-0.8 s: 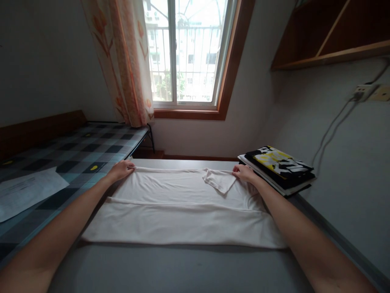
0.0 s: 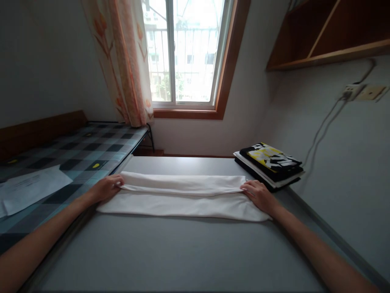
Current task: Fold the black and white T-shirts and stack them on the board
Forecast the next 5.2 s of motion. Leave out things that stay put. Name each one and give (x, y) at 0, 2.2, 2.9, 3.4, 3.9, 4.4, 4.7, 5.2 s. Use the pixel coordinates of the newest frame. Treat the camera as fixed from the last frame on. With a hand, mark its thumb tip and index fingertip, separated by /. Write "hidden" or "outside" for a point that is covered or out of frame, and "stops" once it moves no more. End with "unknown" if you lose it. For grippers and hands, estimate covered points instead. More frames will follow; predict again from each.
white T-shirt: (182, 195) (184, 195) (201, 197) (203, 197) (207, 196) (207, 196) (206, 198) (196, 190)
left hand: (120, 187)/(122, 188) (123, 185)/(126, 171) (183, 181)/(181, 176) (178, 177)/(176, 178) (186, 176)/(182, 177) (181, 174)/(180, 174) (161, 171)/(155, 171) (155, 176)/(153, 168)
right hand: (243, 190)/(240, 191) (230, 187)/(229, 180) (230, 188)/(229, 181) (230, 186)/(228, 181) (176, 220)/(175, 214) (179, 215)/(182, 218) (174, 215)/(173, 210) (165, 203)/(165, 188)

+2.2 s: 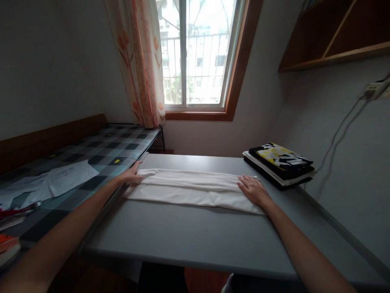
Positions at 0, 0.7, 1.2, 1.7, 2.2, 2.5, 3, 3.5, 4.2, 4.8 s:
white T-shirt: (195, 189) (211, 191) (212, 191) (216, 190) (217, 190) (216, 192) (206, 184) (197, 178) stops
left hand: (142, 177)/(144, 166) (194, 175)/(192, 171) (190, 173)/(187, 173) (197, 171)/(194, 173) (193, 170)/(191, 170) (174, 167)/(169, 166) (169, 171)/(167, 164) (185, 177)/(185, 170) (185, 179)/(185, 169) (191, 185)/(185, 173)
right hand: (239, 184)/(238, 178) (239, 184)/(238, 178) (238, 182)/(237, 178) (188, 207)/(187, 203) (191, 204)/(194, 207) (187, 203)/(186, 199) (179, 193)/(178, 181) (190, 178)/(191, 171) (232, 166)/(237, 167) (237, 173)/(236, 170)

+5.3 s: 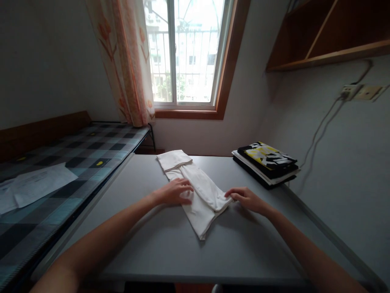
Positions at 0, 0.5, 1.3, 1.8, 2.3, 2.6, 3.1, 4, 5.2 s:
white T-shirt: (195, 189) (192, 188) (184, 171) (184, 170) (184, 173) (202, 176) (196, 176) stops
left hand: (191, 204)/(193, 193) (200, 236)/(202, 227) (172, 169)/(168, 174) (181, 182)/(174, 170) (189, 193)/(188, 185) (183, 179)/(184, 174) (175, 182)/(174, 181) (174, 183)/(177, 177) (175, 185)/(178, 180)
right hand: (231, 196)/(226, 199) (226, 191)/(221, 189) (197, 160)/(196, 162) (197, 160)/(201, 164) (202, 169)/(203, 172) (218, 165)/(220, 163) (203, 187)/(204, 187) (201, 175)/(203, 168) (221, 173)/(225, 176)

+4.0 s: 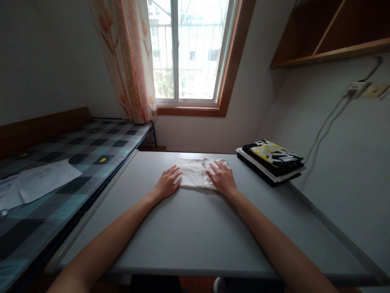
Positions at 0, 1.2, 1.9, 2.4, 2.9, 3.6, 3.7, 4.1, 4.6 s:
white T-shirt: (202, 174) (204, 175) (200, 179) (195, 179) (195, 184) (195, 188) (197, 188) stops
left hand: (180, 180)/(183, 174) (181, 182)/(184, 177) (183, 167)/(189, 165) (187, 177)/(187, 167) (186, 179)/(186, 174) (183, 176)/(183, 169) (193, 184)/(189, 171) (191, 187)/(187, 171) (192, 194)/(192, 177)
right hand: (207, 173)/(209, 166) (227, 170)/(230, 173) (216, 156)/(212, 154) (197, 178)/(197, 169) (196, 181)/(194, 175) (195, 177)/(192, 173) (195, 171)/(190, 168) (193, 168)/(193, 168) (207, 174)/(213, 178)

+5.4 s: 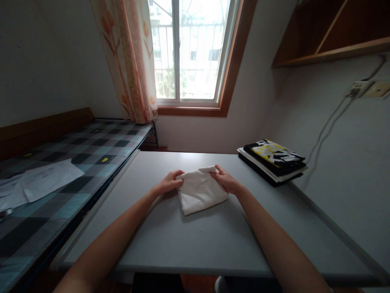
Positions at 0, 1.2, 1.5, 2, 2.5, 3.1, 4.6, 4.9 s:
white T-shirt: (201, 190) (275, 151) (277, 150) (277, 150) (277, 150) (277, 150) (275, 147) (268, 145)
left hand: (182, 182)/(187, 178) (184, 176)/(185, 177) (180, 177)/(182, 172) stops
right hand: (208, 172)/(208, 170) (293, 153)/(302, 150) (245, 158)/(244, 155) (208, 179)/(210, 170) (208, 180)/(210, 170) unknown

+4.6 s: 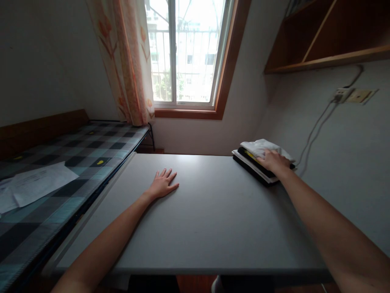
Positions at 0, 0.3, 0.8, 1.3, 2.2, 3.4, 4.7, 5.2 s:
white T-shirt: (267, 149) (260, 147) (189, 173) (184, 173) (179, 175) (193, 179) (190, 180) (187, 179)
right hand: (256, 158)/(262, 153) (257, 150)/(258, 151) (204, 171)/(204, 168) (192, 181)/(189, 175) (202, 179)/(202, 177) (209, 179)/(207, 179) unknown

